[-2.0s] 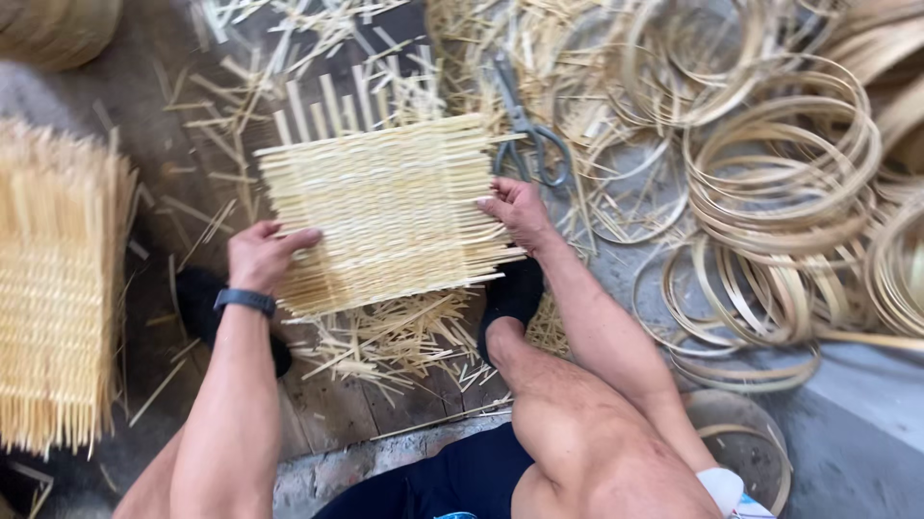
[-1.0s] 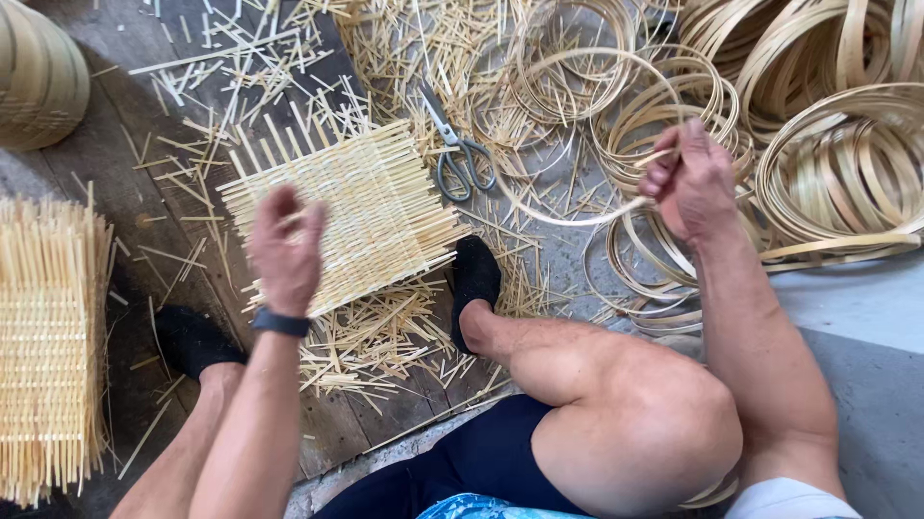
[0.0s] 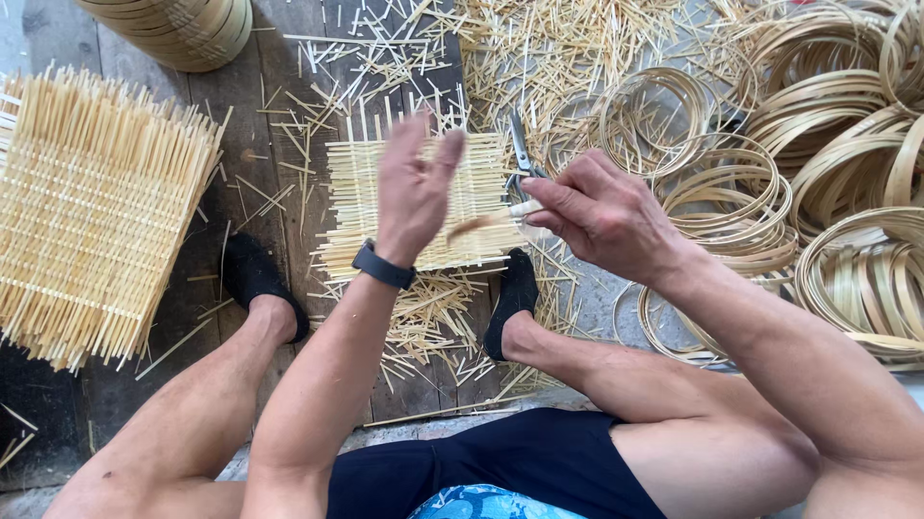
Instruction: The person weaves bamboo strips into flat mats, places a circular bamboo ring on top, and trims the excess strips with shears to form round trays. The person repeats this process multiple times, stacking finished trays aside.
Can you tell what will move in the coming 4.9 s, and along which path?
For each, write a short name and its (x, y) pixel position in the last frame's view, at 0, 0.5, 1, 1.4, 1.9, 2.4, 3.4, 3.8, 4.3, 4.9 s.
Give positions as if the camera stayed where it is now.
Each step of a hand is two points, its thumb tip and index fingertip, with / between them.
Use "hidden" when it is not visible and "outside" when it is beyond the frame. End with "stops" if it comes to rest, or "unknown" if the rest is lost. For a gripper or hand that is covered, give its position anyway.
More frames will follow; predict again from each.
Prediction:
bamboo ring: (498, 216) (558, 295) (455, 132) (459, 182) (441, 169) (410, 193) (410, 204) (414, 205) (413, 212) (409, 203)
left hand: (445, 127)/(471, 154) (485, 125)/(488, 209) (330, 100)/(373, 106) (368, 121)/(368, 158) (339, 145)/(352, 180) (339, 191)/(336, 185) (354, 214)/(343, 206) (357, 218)/(346, 213) (356, 221)/(346, 218) (351, 214)/(343, 213)
right hand: (530, 224)/(525, 189) (510, 203)/(527, 202) (600, 91)/(561, 98) (555, 114)/(533, 145) (539, 116)/(527, 153) (470, 184)/(472, 173) (468, 195)/(471, 188) (471, 196)/(473, 191) (470, 202)/(473, 196) (443, 206)/(459, 168)

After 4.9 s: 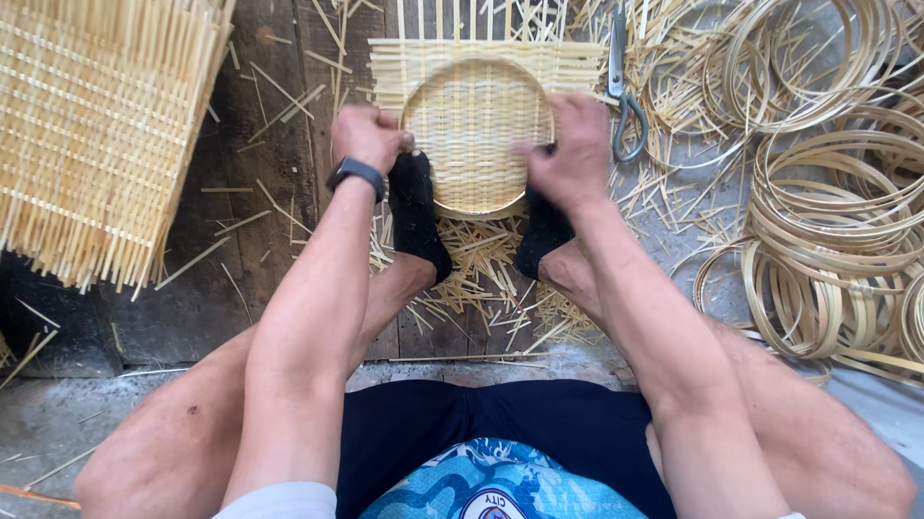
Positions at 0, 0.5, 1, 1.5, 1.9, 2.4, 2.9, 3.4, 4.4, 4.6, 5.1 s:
woven bamboo mat: (476, 133) (490, 130) (473, 139) (462, 146) (472, 142) (497, 163) (451, 179) (460, 170) (460, 180) (466, 180) (468, 188)
bamboo ring: (478, 137) (486, 131) (473, 129) (464, 137) (474, 136) (506, 175) (457, 183) (464, 169) (467, 176) (473, 175) (475, 183)
metal shears: (618, 92) (618, 92) (618, 92) (618, 92) (618, 92) (618, 92) (589, 132) (643, 137) (556, 172) (547, 160) (545, 155)
round wooden mold with handle: hidden hidden hidden hidden hidden (506, 158) (459, 180) (469, 169) (472, 176) (479, 177) (483, 183)
left hand: (405, 138)/(395, 134) (471, 57)/(468, 53) (467, 44)/(457, 55) (460, 49)/(446, 74) (470, 68)/(455, 61) (495, 210)/(505, 203) (485, 205)/(426, 151) (480, 201)/(483, 131) (506, 194)/(465, 133) (511, 204)/(484, 133) (499, 221)/(503, 151)
right hand: (521, 152)/(551, 105) (454, 200)/(440, 144) (484, 54)/(483, 48) (509, 53)/(510, 89) (550, 58)/(528, 92) (683, 169)/(692, 172) (577, 179)/(601, 158) (602, 182)/(610, 186) (575, 188)/(588, 178) (557, 181)/(585, 167) (561, 175)/(584, 163)

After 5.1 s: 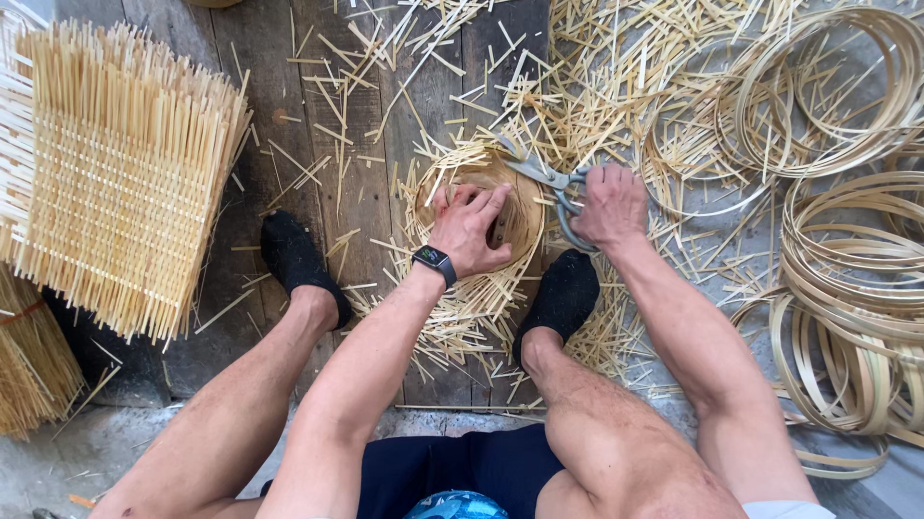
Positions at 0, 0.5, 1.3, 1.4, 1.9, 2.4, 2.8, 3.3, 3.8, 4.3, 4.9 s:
metal shears: (559, 182) (571, 188) (563, 180) (566, 181) (555, 186) (579, 191) (562, 190) (569, 191) (568, 190) (565, 186) (548, 177)
left hand: (502, 252)/(505, 185) (497, 252)/(475, 173) (488, 262)/(508, 186) (494, 258)/(494, 176) (484, 248)/(460, 178) (474, 247)/(468, 174) (474, 255)/(458, 176) (495, 248)/(442, 179) (490, 253)/(453, 175) (474, 265)/(469, 182) (499, 264)/(476, 185)
right hand: (576, 202)/(601, 190) (601, 195)/(615, 187) (585, 191)/(603, 181) (591, 189)/(607, 182) (576, 202)/(592, 183) (585, 219)/(619, 182) (583, 197)/(596, 194) (590, 204)/(601, 195) (591, 199)/(605, 191) (578, 205)/(607, 187) (566, 202)/(584, 171)

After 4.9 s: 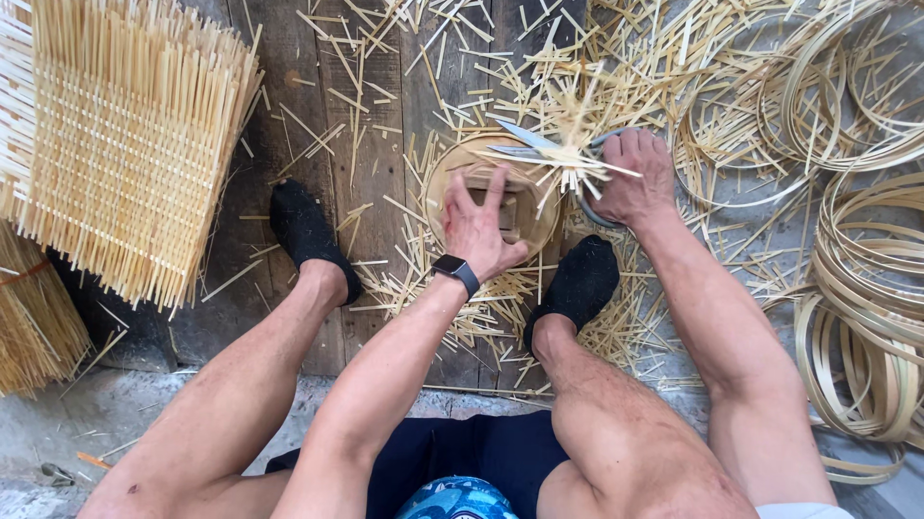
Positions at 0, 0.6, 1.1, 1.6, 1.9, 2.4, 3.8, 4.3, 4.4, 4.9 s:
woven bamboo mat: (492, 200) (491, 205) (490, 204) (497, 200) (484, 209) (502, 208) (493, 183) (509, 162) (514, 162) (482, 157)
bamboo ring: (492, 200) (491, 205) (490, 204) (497, 200) (484, 209) (502, 208) (493, 183) (514, 165) (517, 165) (482, 157)
metal shears: (575, 159) (574, 160) (681, 187) (765, 27) (635, 154) (633, 166) stops
round wooden mold with handle: (494, 203) (494, 205) (494, 205) (500, 201) (484, 212) (499, 214) (492, 186) (528, 178) (532, 180) (578, 191)
left hand: (520, 247)/(500, 164) (488, 262)/(521, 192) (486, 261)/(524, 201) (510, 217)/(504, 146) (485, 149)/(475, 133) (524, 147)/(516, 140) (463, 238)/(465, 232) (469, 217)/(461, 179) (490, 200)/(480, 167) (420, 120)/(442, 147)
right hand: (593, 185)/(614, 153) (599, 192)/(623, 171) (662, 221)/(682, 219) (746, 67)/(766, 76) (607, 191)/(636, 194) (558, 193)/(565, 203) (543, 220)/(546, 224) (526, 216)/(574, 161) (520, 207)/(569, 166) (612, 217)/(595, 166)

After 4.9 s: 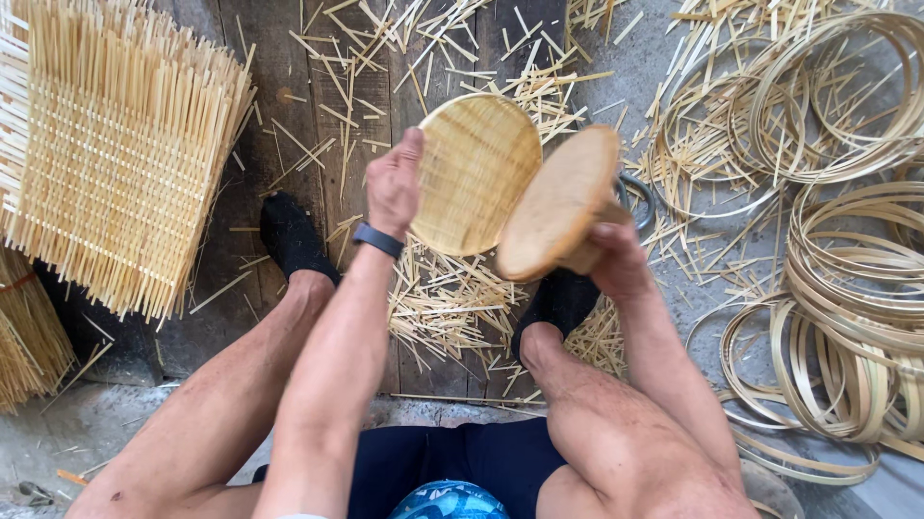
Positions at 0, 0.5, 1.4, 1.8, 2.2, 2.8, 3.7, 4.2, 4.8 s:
woven bamboo mat: (471, 173) (448, 176) outside outside outside hidden hidden hidden hidden
bamboo ring: (471, 173) (448, 176) outside outside outside hidden hidden hidden hidden
round wooden mold with handle: (563, 205) (612, 193) (608, 189) (609, 188) (611, 181) (739, 320) (822, 388) (765, 377) (794, 408)
left hand: (411, 136)/(432, 163) (480, 191)/(457, 159) outside outside outside (131, 318)/(104, 304) (249, 464)/(242, 470) (163, 441)/(161, 413) (154, 439)/(150, 422)
right hand: (595, 228)/(578, 182) (586, 212)/(655, 157) (579, 211)/(650, 156) (581, 210)/(650, 153) (583, 205)/(653, 148) (618, 442)/(628, 393) (758, 422)/(836, 397) (759, 400)/(830, 389) (775, 427)/(840, 415)

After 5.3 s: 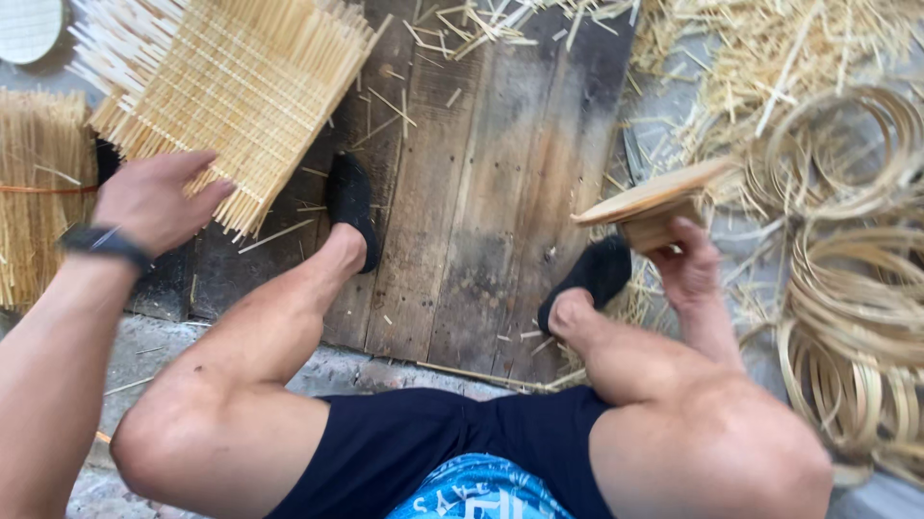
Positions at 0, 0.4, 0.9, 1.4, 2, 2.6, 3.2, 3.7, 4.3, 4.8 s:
round wooden mold with handle: (654, 199) (552, 148) (544, 171) (524, 164) hidden hidden hidden hidden hidden hidden
woven bamboo mat: (245, 94) (228, 89) (243, 99) (181, 12) (525, 176) (520, 183) (523, 175) (524, 166) (527, 158) (560, 152)
bamboo ring: hidden hidden hidden hidden hidden hidden hidden hidden (756, 159) (626, 157)
left hand: (233, 186)/(210, 154) (303, 140)/(263, 101) (292, 143)/(258, 124) (158, 10)/(170, 14) (515, 234)/(531, 215) (459, 166)/(452, 155) (471, 165)/(427, 90) (501, 221)/(540, 176) (509, 223)/(541, 175) (554, 73)/(572, 97)
right hand: (680, 221)/(672, 204) (582, 163)/(568, 153) (587, 190)/(578, 188) (595, 201)/(576, 208) (599, 188)/(602, 173) (594, 196)/(596, 179) (601, 194)/(600, 177) (621, 187)/(619, 177) (741, 204)/(740, 197) (749, 186)/(750, 130)

